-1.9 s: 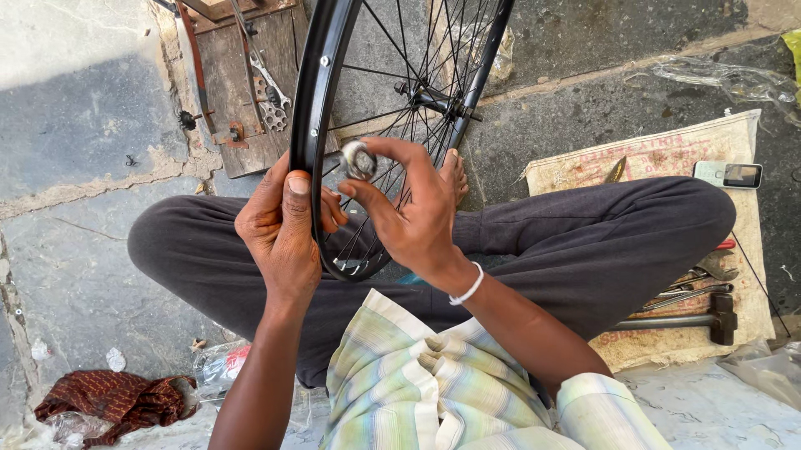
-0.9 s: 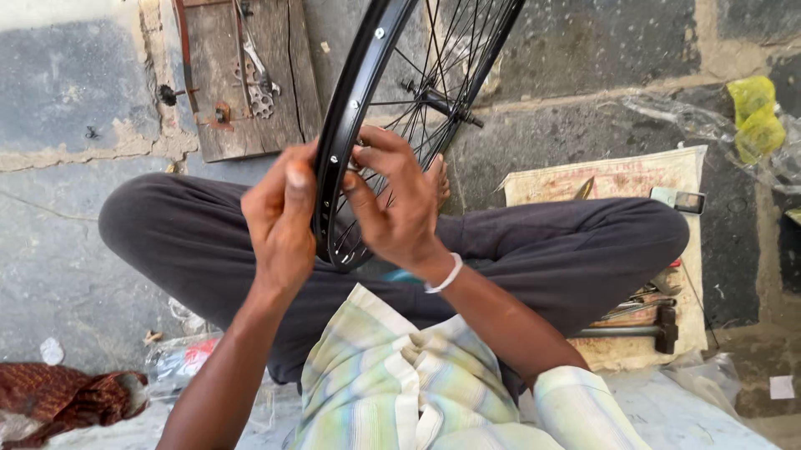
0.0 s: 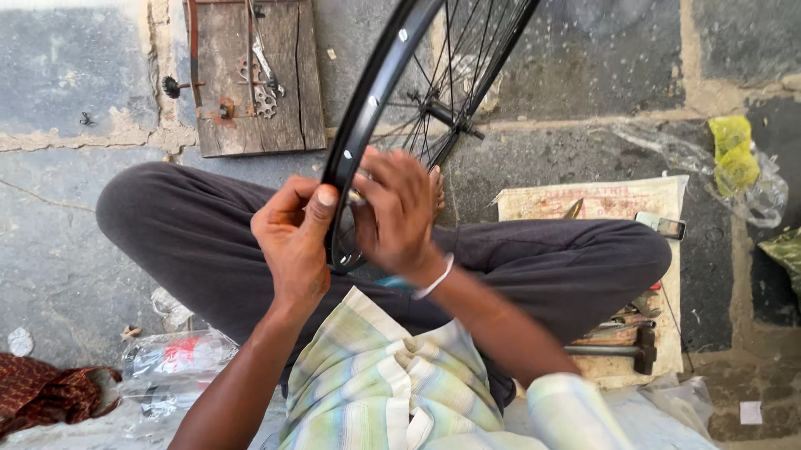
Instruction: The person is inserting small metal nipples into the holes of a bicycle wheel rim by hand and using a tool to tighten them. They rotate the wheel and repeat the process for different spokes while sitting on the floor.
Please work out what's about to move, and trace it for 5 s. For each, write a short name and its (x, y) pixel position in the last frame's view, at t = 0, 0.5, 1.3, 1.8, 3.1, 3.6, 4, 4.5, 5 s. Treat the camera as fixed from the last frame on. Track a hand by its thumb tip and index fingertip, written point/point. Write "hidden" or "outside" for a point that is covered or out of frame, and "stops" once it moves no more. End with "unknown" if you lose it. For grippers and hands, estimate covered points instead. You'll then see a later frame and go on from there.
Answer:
black spoked bicycle wheel: (438, 112) (429, 112) (433, 102) (447, 114) (422, 122) (425, 53) (412, 69) (433, 92) (435, 105)
round silver spoke wrench: (355, 196) (357, 179) (406, 109) (339, 145) (348, 151) (417, 96) (416, 79) (391, 116) (353, 138)
left hand: (326, 185)/(334, 180) (327, 182)/(319, 179) (336, 159)/(347, 129) (307, 148)/(307, 140) (298, 139)/(324, 145) (377, 195)/(364, 135) (377, 182)/(364, 124) (357, 174)/(338, 128) (350, 177)/(329, 143)
right hand: (355, 192)/(357, 176) (351, 205)/(332, 170) (412, 139)/(415, 123) (340, 182)/(340, 122) (355, 167)/(357, 135) (406, 111)/(422, 92) (407, 94)/(420, 78) (381, 139)/(397, 110) (351, 167)/(339, 119)

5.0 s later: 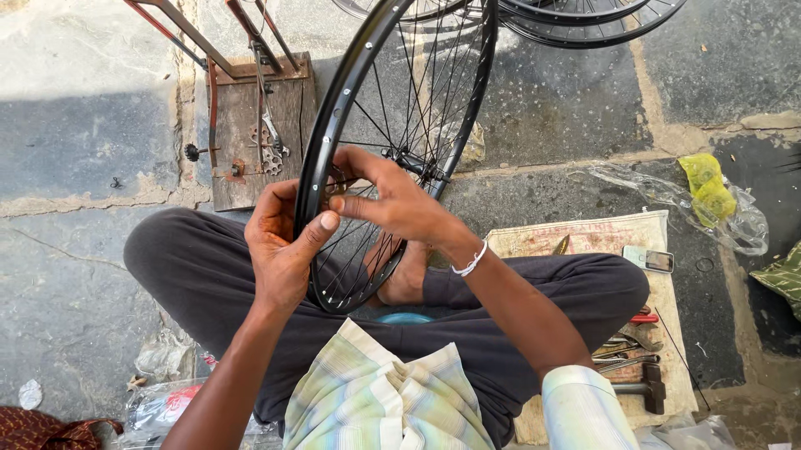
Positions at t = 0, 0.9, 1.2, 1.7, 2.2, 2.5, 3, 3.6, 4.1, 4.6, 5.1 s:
black spoked bicycle wheel: (403, 153) (397, 155) (398, 162) (399, 158) (393, 158) (397, 155) (397, 153) (405, 157) (391, 150) (386, 155) (404, 126)
round silver spoke wrench: (335, 185) (337, 206) (320, 222) (322, 223) (331, 212) (355, 216) (362, 193) (327, 215) (362, 213) (378, 201) (395, 189)
left hand: (333, 217)/(315, 190) (301, 219)/(300, 208) (294, 222)/(296, 222) (296, 222)/(293, 217) (308, 225)/(308, 220) (318, 245)/(321, 220) (311, 201)/(318, 201) (301, 206)/(308, 214) (313, 213)/(319, 207) (368, 266)/(361, 258) (373, 248)/(299, 204)
right hand: (334, 209)/(324, 170) (334, 229)/(343, 202) (323, 243)/(309, 204) (325, 222)/(326, 207) (328, 234)/(317, 203) (345, 216)/(343, 199) (354, 216)/(364, 190) (332, 219)/(335, 202) (361, 228)/(345, 191) (361, 212)/(366, 187) (384, 194)/(396, 176)

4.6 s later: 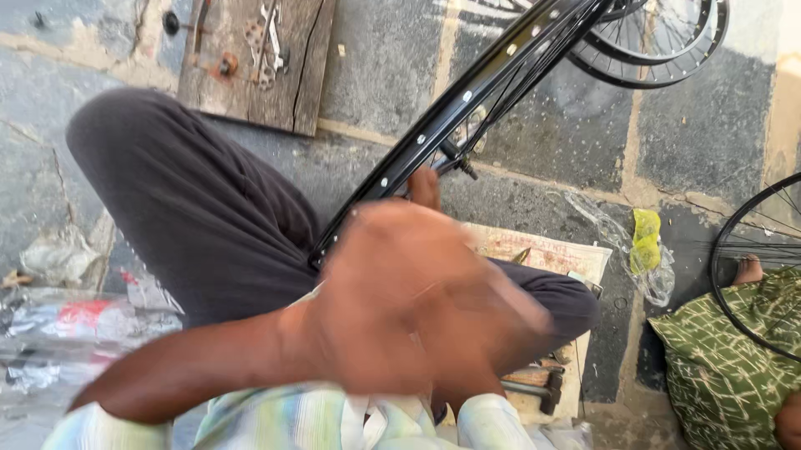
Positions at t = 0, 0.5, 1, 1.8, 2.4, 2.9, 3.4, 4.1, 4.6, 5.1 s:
black spoked bicycle wheel: (451, 131) (484, 110) (467, 133) (491, 133) (477, 133) (468, 134) (466, 146) (472, 149) (473, 140) (477, 148)
round silver spoke wrench: (428, 177) (449, 171) (470, 166) (433, 185) hidden hidden (407, 174) (372, 190) (472, 150) (378, 167)
left hand: (441, 257)/(454, 252) (450, 239)/(422, 171) (411, 200)/(412, 143) (426, 207)/(417, 143) (419, 199)/(413, 143) (378, 187)/(374, 154) (351, 175)/(343, 155) (339, 200)/(342, 176) (387, 197)/(368, 124) (382, 197)/(353, 158)
right hand: (398, 178)/(414, 155) (433, 171)/(449, 156) (456, 176)/(471, 163) (402, 174)/(427, 149) (412, 182)/(433, 171) (413, 166)/(425, 145) (395, 196)/(409, 167) (376, 190)/(385, 175) (454, 160)/(464, 142) (371, 200)/(370, 147)

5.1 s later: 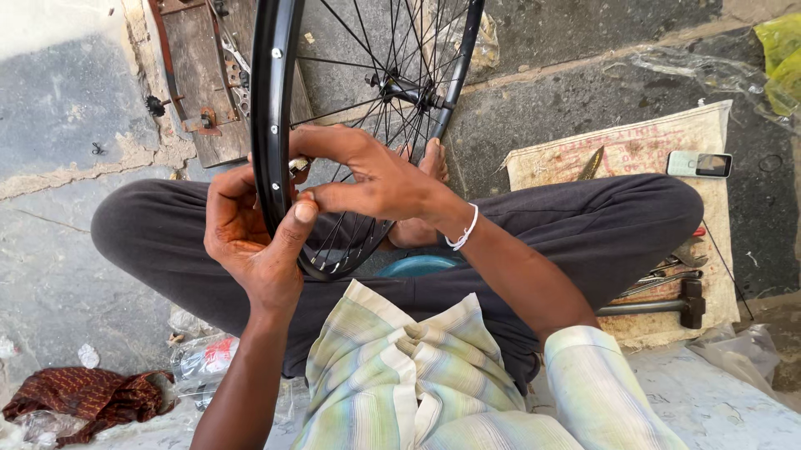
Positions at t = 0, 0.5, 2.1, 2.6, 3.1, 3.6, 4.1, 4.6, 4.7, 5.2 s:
black spoked bicycle wheel: (390, 90) (386, 98) (420, 95) (413, 97) (406, 98) (401, 100) (402, 102) (398, 104) (395, 111) (360, 93)
round silver spoke wrench: (298, 167) (319, 165) hidden hidden hidden (339, 145) (299, 136) (298, 147) (300, 152) (293, 126)
left hand: (307, 200)/(267, 172) (277, 219)/(261, 184) (354, 150)/(340, 142) unknown
right hand: (311, 202)/(276, 153) (314, 180)/(310, 157) (289, 210)/(282, 190) (281, 219)/(277, 203) (295, 148)/(291, 110) (328, 146)/(344, 109) (296, 171)/(276, 127) (299, 158)/(304, 123) (307, 168)/(309, 133) (293, 146)/(274, 104)

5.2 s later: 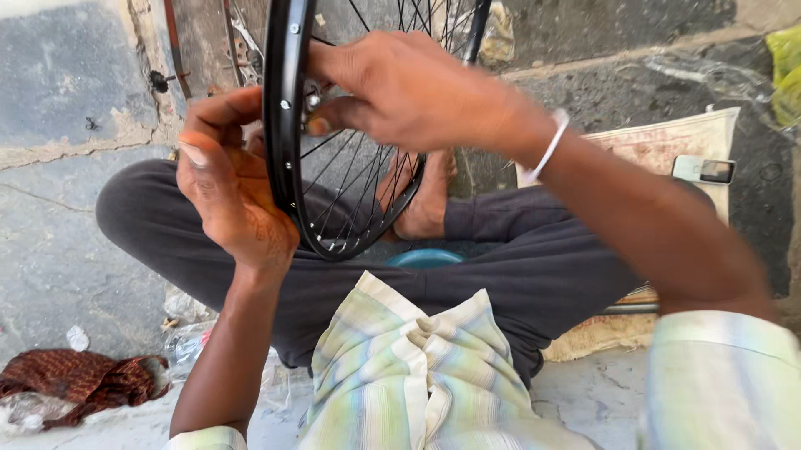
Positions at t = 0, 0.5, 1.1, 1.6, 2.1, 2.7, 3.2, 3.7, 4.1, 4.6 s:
black spoked bicycle wheel: (382, 63) (422, 72) (418, 80) (414, 88) (403, 82) (408, 83) (409, 83) (412, 83) (410, 78) (415, 85)
round silver spoke wrench: (313, 98) (324, 93) (308, 112) (337, 124) (354, 142) (314, 156) (320, 175) (382, 115) (294, 141) (320, 154)
left hand: (195, 151)/(265, 119) (250, 163)/(260, 107) (306, 154)/(276, 118) (313, 174)/(291, 116) (284, 168)/(275, 134) (277, 169)/(285, 174) (291, 179)/(292, 166) (329, 188)/(278, 118) (297, 175)/(269, 149) (275, 161)/(278, 143)
right hand: (312, 117)/(294, 73) (332, 103)/(339, 71) (312, 149)/(301, 87) (313, 126)/(325, 99) (344, 151)/(359, 117) (319, 186)/(286, 157) (323, 164)/(321, 156) (367, 135)/(384, 109) (310, 175)/(293, 124) (312, 158)/(314, 134)

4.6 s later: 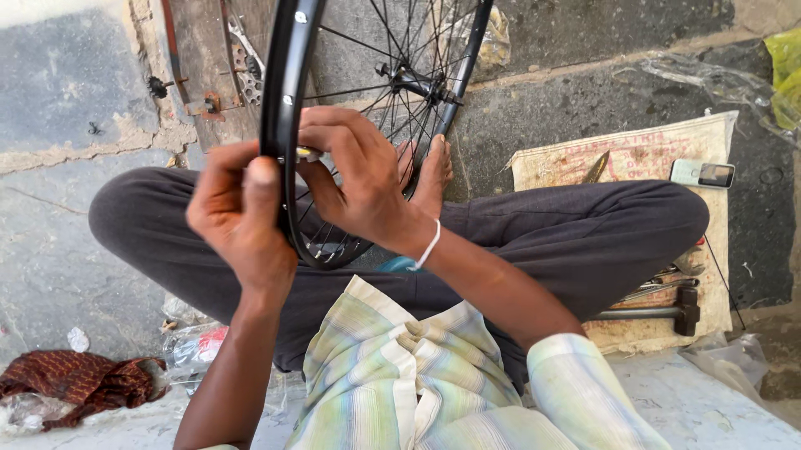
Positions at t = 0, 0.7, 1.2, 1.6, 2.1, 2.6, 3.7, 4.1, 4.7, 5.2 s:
black spoked bicycle wheel: (403, 82) (384, 74) (383, 92) (409, 79) (414, 77) (386, 78) (376, 45) (387, 59) (349, 60) (395, 85)
round silver spoke wrench: (308, 154) (344, 115) (369, 88) (329, 145) (317, 148) (369, 172) (376, 149) (379, 140) (373, 121) (323, 166)
left hand: (260, 163)/(263, 143) (250, 187)/(259, 151) (342, 196)/(310, 129) (325, 184)/(284, 134) (323, 180)/(301, 148) (363, 205)/(304, 144) (357, 184)/(319, 113) (361, 181)/(327, 126) (340, 203)/(302, 118) (324, 207)/(291, 163)
right hand: (300, 158)/(301, 134) (329, 150)/(333, 126) (370, 124)/(377, 100) (329, 171)/(323, 115) (319, 158)/(322, 125) (366, 190)/(326, 149) (367, 132)/(379, 97) (358, 151)/(342, 107) (374, 147)/(385, 117) (341, 194)/(323, 146)

